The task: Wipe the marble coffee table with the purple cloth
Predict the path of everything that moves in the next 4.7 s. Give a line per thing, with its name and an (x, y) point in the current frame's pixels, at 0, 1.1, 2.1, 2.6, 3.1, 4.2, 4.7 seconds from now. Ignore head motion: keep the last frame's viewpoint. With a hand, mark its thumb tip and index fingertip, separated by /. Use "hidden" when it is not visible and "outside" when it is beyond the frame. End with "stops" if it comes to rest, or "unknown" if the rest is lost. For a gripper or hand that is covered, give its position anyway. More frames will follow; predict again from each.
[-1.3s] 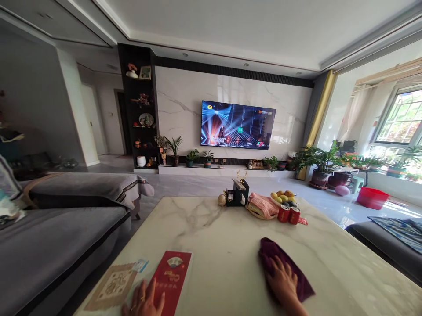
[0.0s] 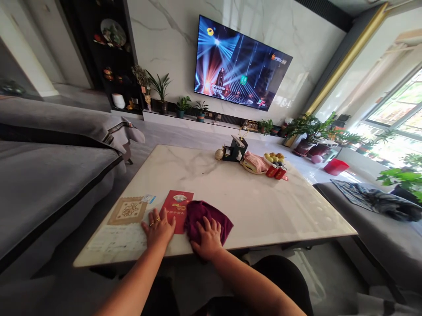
purple cloth: (208, 223) (253, 221) (250, 208) (234, 222) (228, 206) (211, 229) (201, 188)
right hand: (191, 244)/(197, 222) (262, 225)/(258, 222) (245, 206)/(246, 199) (227, 238)/(227, 220) (223, 213)/(222, 200) (202, 246)/(199, 229) (194, 193)/(196, 184)

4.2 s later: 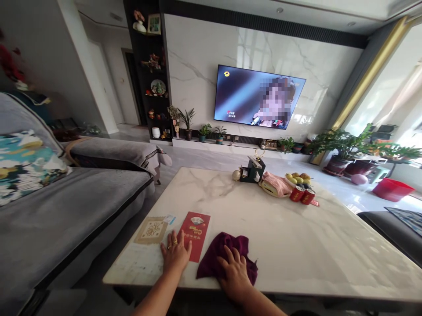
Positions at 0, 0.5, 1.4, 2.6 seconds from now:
purple cloth: (228, 258) (219, 209) (218, 261) (257, 236)
right hand: (218, 279)/(216, 256) (211, 214)/(213, 206) (209, 286)/(205, 262) (252, 243)/(250, 229)

